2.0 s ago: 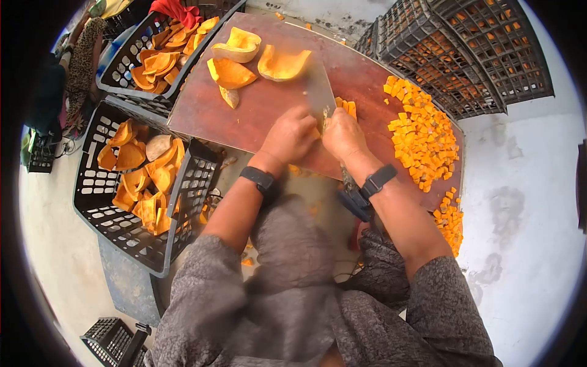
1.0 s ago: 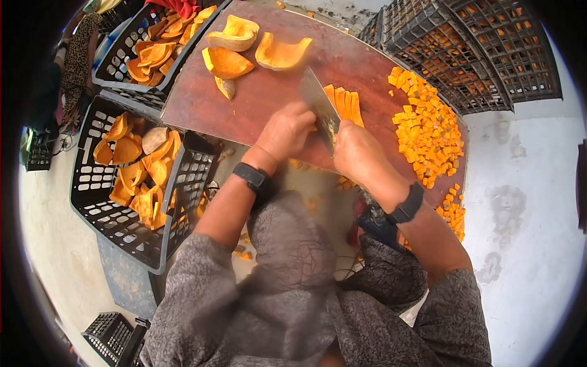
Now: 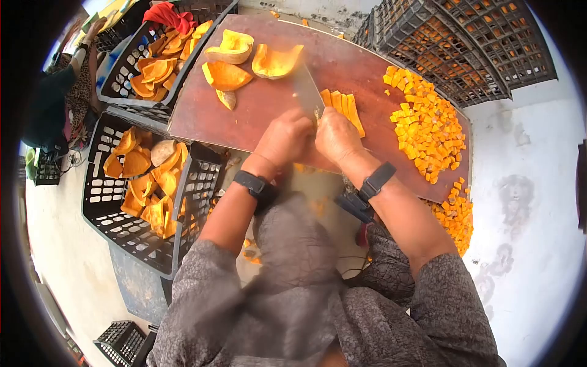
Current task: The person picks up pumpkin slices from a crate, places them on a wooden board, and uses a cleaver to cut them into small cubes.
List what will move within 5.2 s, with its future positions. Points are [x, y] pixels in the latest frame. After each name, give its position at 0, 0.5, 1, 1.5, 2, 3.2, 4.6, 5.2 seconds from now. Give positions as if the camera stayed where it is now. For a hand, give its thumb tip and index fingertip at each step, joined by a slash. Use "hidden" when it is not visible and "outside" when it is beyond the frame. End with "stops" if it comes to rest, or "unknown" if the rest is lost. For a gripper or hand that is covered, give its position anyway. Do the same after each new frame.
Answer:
steel cleaver: [309, 94] [387, 104] [393, 125] [397, 131] [388, 128] [356, 99] [399, 131] [406, 138]
bunch of pumpkin strips: [343, 108] [340, 114] [356, 119] [352, 119] [341, 117] [338, 101] [334, 96] [334, 96]
short pumpkin strip: hidden hidden hidden hidden hidden hidden [369, 136] [381, 142]
left hand: [307, 131]/[309, 131] [305, 138]/[309, 113] [344, 138]/[363, 117] [348, 131]/[358, 113] [323, 147]/[339, 102] [349, 135]/[348, 101] [369, 147]/[374, 126] [376, 144]/[381, 137]
right hand: [321, 123]/[325, 121] [395, 127]/[399, 129] [397, 154]/[403, 151] [400, 161]/[405, 158] [390, 160]/[398, 159] [366, 134]/[367, 131] [404, 157]/[409, 156] [412, 165]/[414, 163]

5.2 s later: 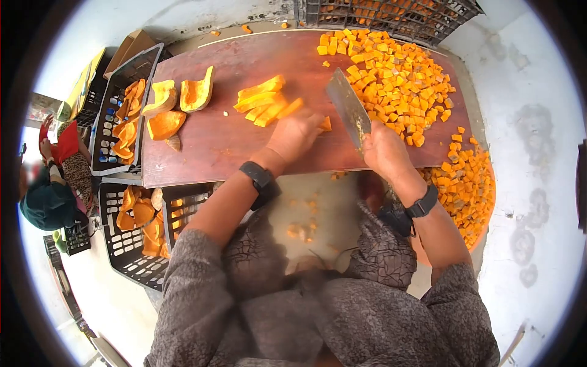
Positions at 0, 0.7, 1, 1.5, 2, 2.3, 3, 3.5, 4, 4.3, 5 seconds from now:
steel cleaver: [349, 108] [346, 123] [336, 94] [348, 120] [330, 114] [351, 92] [336, 111] [337, 112] [344, 110] [327, 106] [327, 119]
short pumpkin strip: [324, 124] [332, 129] [334, 129] [334, 130] hidden hidden hidden hidden hidden hidden hidden
pumpkin strip: [291, 108] [291, 108] [291, 108] [291, 108] [291, 108] [293, 106] [329, 131] [334, 130] [334, 129] hidden hidden
left hand: [318, 129]/[323, 119] [326, 131]/[331, 126] [330, 132]/[332, 129] [327, 131]/[331, 129] [325, 133]/[328, 129] [308, 127]/[312, 120] [322, 138]/[323, 127] [324, 140]/[327, 130] [323, 135]/[325, 132] [323, 139]/[326, 133] [274, 127]/[269, 116]
right hand: [368, 138]/[371, 134] [367, 154]/[373, 152] [350, 124]/[356, 122] [368, 149]/[375, 148] [348, 149]/[354, 147] [361, 119]/[365, 117] [358, 143]/[366, 140] [355, 145]/[361, 143] [364, 141]/[370, 138] [344, 139]/[350, 135] [347, 143]/[355, 140]

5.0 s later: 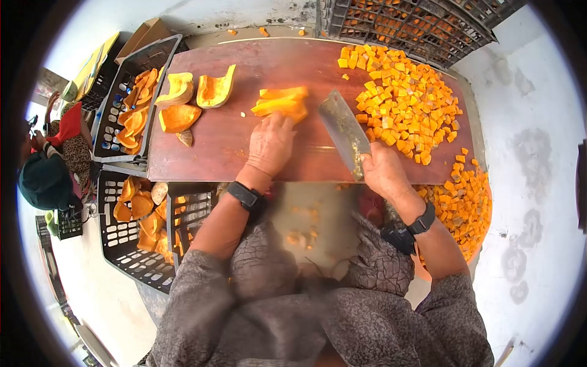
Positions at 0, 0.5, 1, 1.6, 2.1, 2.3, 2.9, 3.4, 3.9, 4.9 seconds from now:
steel cleaver: [346, 131] [366, 125] [352, 120] [343, 116] [347, 104] [351, 121] [353, 127] [356, 103] [338, 117] [331, 112]
thick pumpkin strip: [295, 116] [307, 119] [335, 136] [336, 136] [340, 138] [339, 136] [338, 138] [339, 138] hidden hidden
left hand: [293, 133]/[289, 122] [299, 135]/[299, 120] [330, 152]/[328, 141] [331, 150]/[329, 145] [329, 148]/[328, 145] [329, 149]/[328, 145] [331, 148]/[333, 142] [329, 147]/[337, 137] [330, 146]/[335, 141] [324, 145]/[331, 140]
right hand: [363, 156]/[370, 154] [380, 152]/[386, 151] [372, 152]/[381, 153] [359, 148]/[364, 146] [362, 133]/[366, 131] [365, 151]/[370, 149] [372, 158]/[378, 158] [365, 127]/[370, 129] [354, 152]/[360, 150] [345, 151]/[349, 148]

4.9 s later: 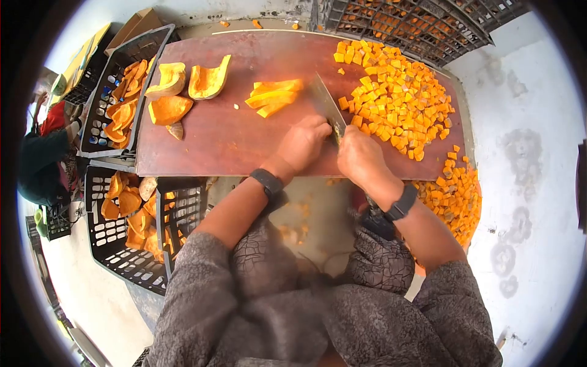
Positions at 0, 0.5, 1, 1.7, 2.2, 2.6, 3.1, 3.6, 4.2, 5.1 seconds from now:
steel cleaver: [328, 106] [334, 114] [358, 121] [350, 124] [346, 105] [348, 121] [355, 122] [358, 107] [352, 113] [361, 109]
slim pumpkin strip: [272, 108] [271, 101] [302, 109] [331, 132] [334, 134] [335, 134] [337, 131] [340, 131] hidden hidden
left hand: [321, 139]/[327, 134] [279, 121]/[281, 109] [299, 137]/[301, 130] [320, 145]/[327, 136] [320, 147]/[329, 137] [317, 149]/[329, 136] [324, 142]/[338, 132] [328, 139]/[336, 131] [331, 140]/[334, 135] [257, 119]/[260, 103]
right hand: [341, 146]/[345, 143] [355, 146]/[363, 144] [373, 150]/[380, 150] [366, 158]/[374, 156] [360, 139]/[364, 136] [362, 157]/[367, 153] [373, 152]/[378, 152] [374, 141]/[378, 138] [368, 149]/[373, 149] [372, 136]/[378, 136]

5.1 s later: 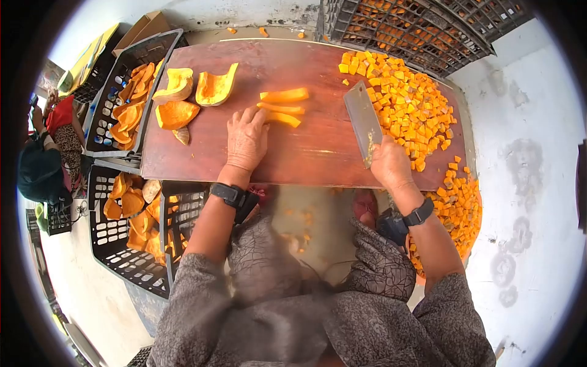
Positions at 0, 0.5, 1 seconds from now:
steel cleaver: [364, 120] [362, 123] [345, 112]
curved pumpkin strip: [280, 117] [338, 137] [336, 140]
left hand: [263, 128]/[266, 112] [329, 146]/[330, 141] [321, 149]/[327, 141]
right hand: [374, 147]/[381, 146] [376, 157]/[383, 156] [358, 146]/[364, 145]

